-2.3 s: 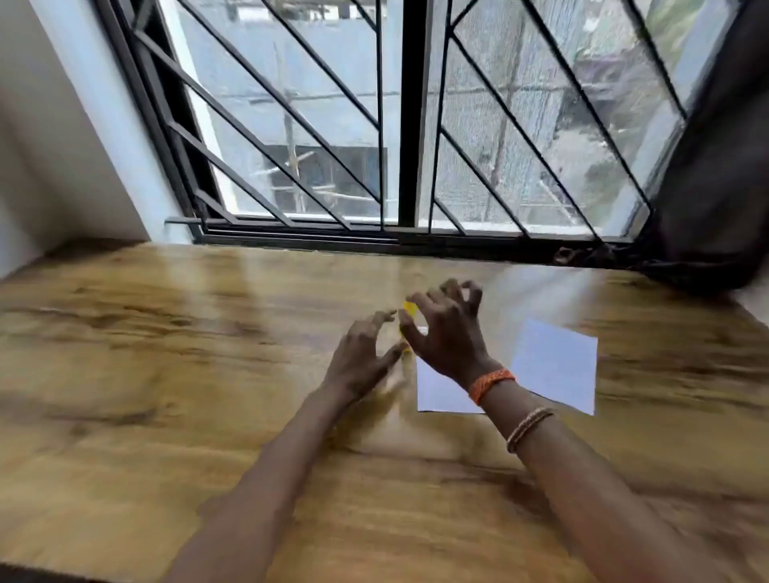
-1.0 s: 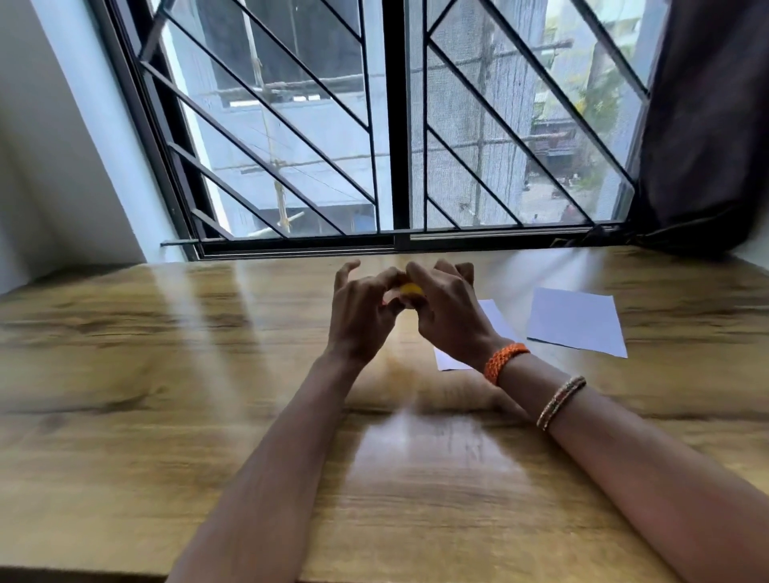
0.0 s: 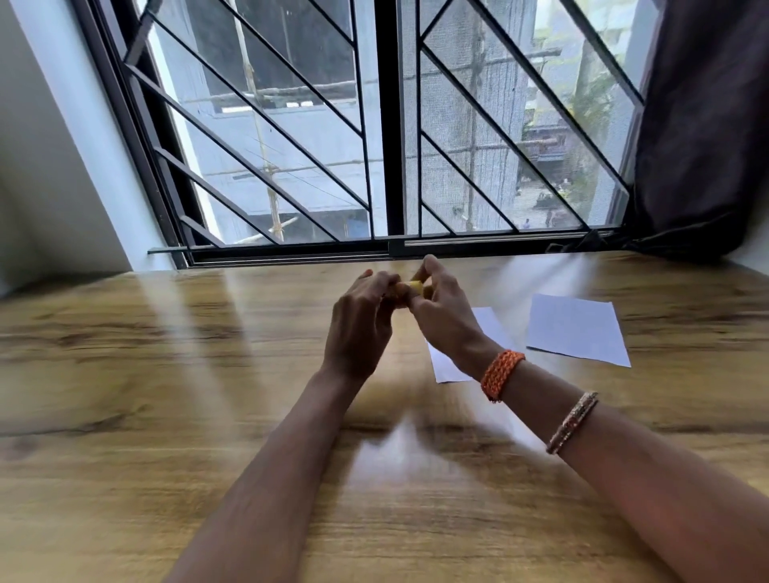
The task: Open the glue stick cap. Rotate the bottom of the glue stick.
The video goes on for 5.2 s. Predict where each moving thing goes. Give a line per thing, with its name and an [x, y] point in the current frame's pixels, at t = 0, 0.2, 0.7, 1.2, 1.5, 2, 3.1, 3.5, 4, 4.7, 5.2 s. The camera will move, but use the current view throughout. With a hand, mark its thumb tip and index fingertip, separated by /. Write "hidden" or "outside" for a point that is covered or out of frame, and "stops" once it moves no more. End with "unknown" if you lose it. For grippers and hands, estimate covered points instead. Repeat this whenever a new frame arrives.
white glue stick with yellow base: [398, 290] [391, 290] hidden hidden hidden hidden [376, 303] [365, 307] [376, 302] [376, 270] [383, 274]
yellow glue stick cap: [416, 288] [408, 291] [405, 297] [402, 294] [407, 297] [405, 295] [403, 320] [386, 347] [383, 351] [362, 389] [362, 389]
left hand: [397, 293]/[400, 283] [392, 293]/[403, 275] [399, 305]/[398, 294] [398, 299]/[407, 287] [391, 304]/[400, 287] [405, 299]/[412, 291] [382, 305]/[381, 295] [370, 288]/[378, 292] [378, 284]/[380, 284] [367, 261]/[374, 260] [373, 254]/[382, 268]
right hand: [406, 289]/[414, 289] [419, 299]/[402, 280] [399, 278]/[408, 295] [427, 295]/[408, 288] [400, 279]/[408, 289] [439, 286]/[414, 285] [392, 335]/[389, 318] [365, 356]/[362, 339] [363, 369]/[362, 366] [387, 296]/[396, 286] [390, 298]/[408, 280]

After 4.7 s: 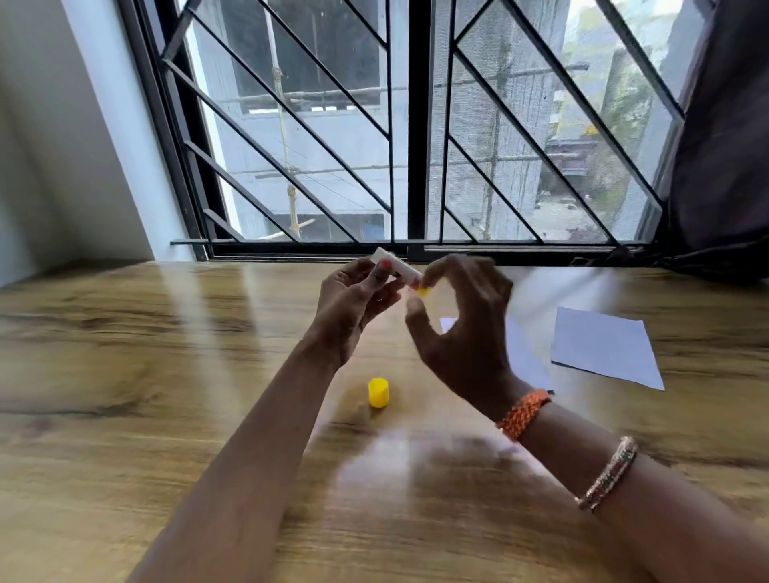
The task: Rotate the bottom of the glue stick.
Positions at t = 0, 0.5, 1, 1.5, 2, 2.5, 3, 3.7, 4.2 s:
white glue stick with yellow base: [400, 270] [407, 275] [413, 260] [429, 262] [414, 265] [412, 269] [417, 274] [408, 267] [409, 270]
left hand: [390, 261]/[398, 261] [398, 255]/[406, 270] [398, 247]/[407, 257] [415, 253]/[424, 250] [401, 250]/[402, 254] [403, 249]/[402, 260] [409, 254]/[414, 264] [400, 255]/[413, 256] [399, 248]/[409, 268]
right hand: [411, 298]/[421, 288] [413, 301]/[432, 283] [429, 284]/[439, 270] [466, 252]/[446, 289] [433, 276]/[435, 286] [420, 291]/[435, 283] [444, 272]/[436, 287] [430, 269]/[413, 299] [428, 282]/[431, 272]

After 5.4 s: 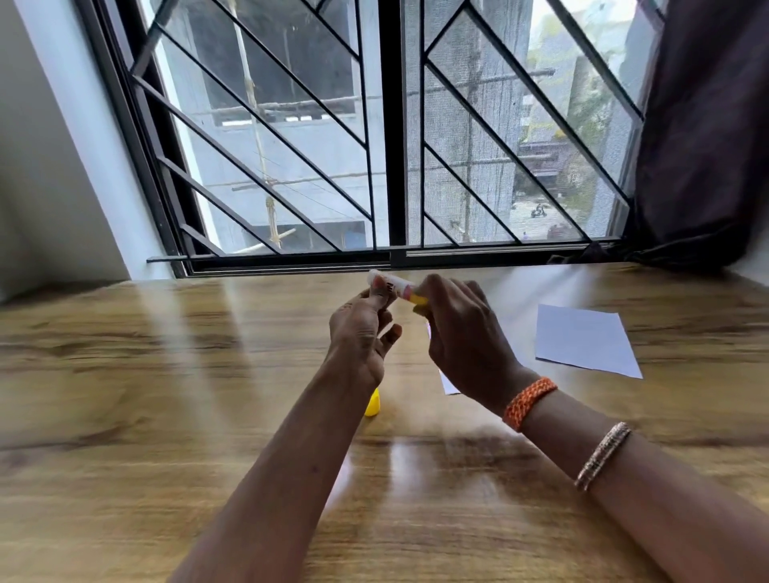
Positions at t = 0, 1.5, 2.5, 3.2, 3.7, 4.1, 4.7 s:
white glue stick with yellow base: [399, 288] [396, 285] [398, 276] [396, 279] [405, 272] stops
left hand: [388, 276]/[393, 284] [399, 271]/[404, 289] [401, 273]/[400, 276] [406, 266]/[397, 280] [412, 276]/[407, 269] [410, 277]/[405, 280] [417, 276]/[413, 280]
right hand: [428, 304]/[417, 295] [409, 306]/[400, 297] [415, 294]/[430, 286] [410, 300]/[422, 286] [432, 279]/[432, 294] [416, 292]/[431, 275] [437, 267]/[439, 279]

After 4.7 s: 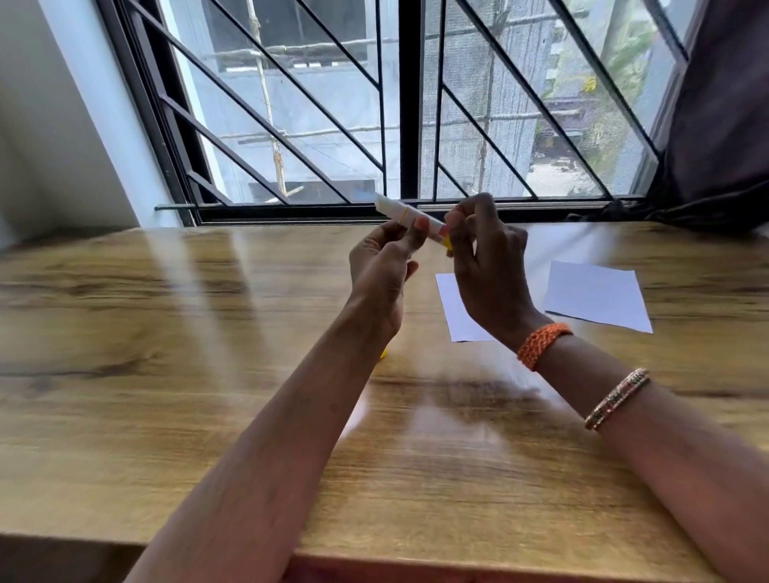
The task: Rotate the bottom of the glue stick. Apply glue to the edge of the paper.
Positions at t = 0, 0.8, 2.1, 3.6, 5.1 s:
white glue stick with yellow base: [416, 221] [414, 219] [477, 228] [520, 249] [516, 236]
white rectangular paper sheet: [459, 314] [459, 314] [459, 314] [531, 331] [499, 343]
left hand: [429, 220]/[425, 223] [427, 221]/[423, 227] [428, 265]/[442, 259] [526, 348]/[507, 303] [484, 303]/[481, 304]
right hand: [451, 209]/[452, 224] [448, 212]/[449, 236] [473, 233]/[466, 231] [500, 243]/[497, 246] [502, 230]/[516, 218]

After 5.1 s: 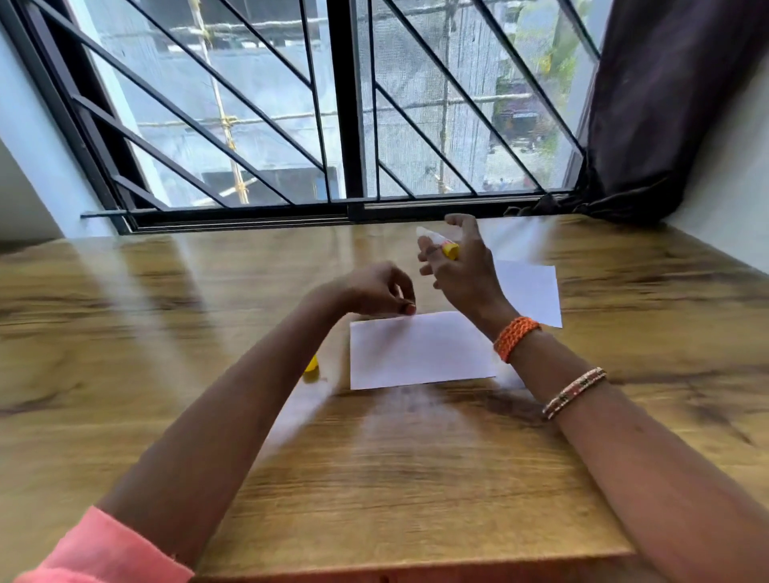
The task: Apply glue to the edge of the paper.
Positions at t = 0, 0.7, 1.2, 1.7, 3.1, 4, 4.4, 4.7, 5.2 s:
white glue stick with yellow base: [439, 243] [405, 279] [390, 293] [379, 296] [396, 295] [461, 294] [492, 296] [494, 295] [503, 308]
left hand: [413, 307]/[413, 308] [397, 371]/[406, 346] [368, 366]/[371, 337] [364, 365]/[369, 336] [365, 365]/[372, 331] [369, 369]/[372, 340] [370, 375]/[374, 332] [442, 356]/[447, 338] [445, 360]/[445, 337]
right hand: [425, 238]/[439, 225] [394, 289]/[395, 284] [372, 298]/[376, 295] [365, 309]/[363, 299] [387, 309]/[381, 303] [451, 308]/[445, 303] [481, 308]/[475, 303] [483, 307]/[477, 302] [486, 323]/[481, 317]

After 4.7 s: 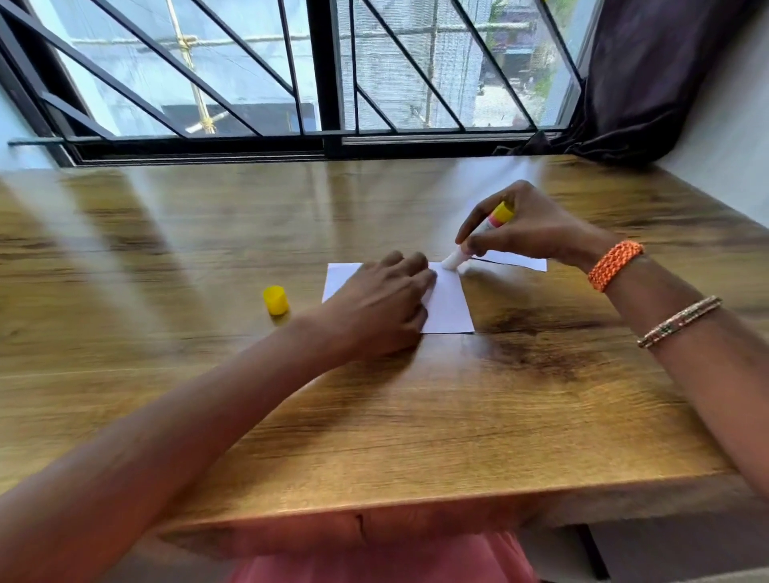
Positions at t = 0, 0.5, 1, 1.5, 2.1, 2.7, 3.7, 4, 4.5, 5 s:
white glue stick with yellow base: [478, 236] [487, 249] [500, 280] [510, 278] [433, 188] [436, 194] [386, 194] [392, 205] [409, 235] [416, 252]
white rectangular paper sheet: [405, 297] [405, 297] [405, 297] [419, 298] [398, 298] [344, 249] [352, 260] stops
left hand: [422, 300]/[427, 282] [425, 304]/[426, 281] [425, 303]/[426, 279] [406, 280]/[428, 271] [362, 274]/[356, 265] [316, 248]/[291, 211] [338, 248]/[350, 231] stops
right hand: [466, 249]/[460, 244] [469, 265]/[464, 259] [476, 299]/[476, 291] [495, 296]/[483, 291] [425, 188]/[423, 187] [423, 196]/[422, 193] [378, 203]/[376, 201] [383, 214]/[382, 213] [398, 244]/[395, 243] [400, 264]/[398, 263]

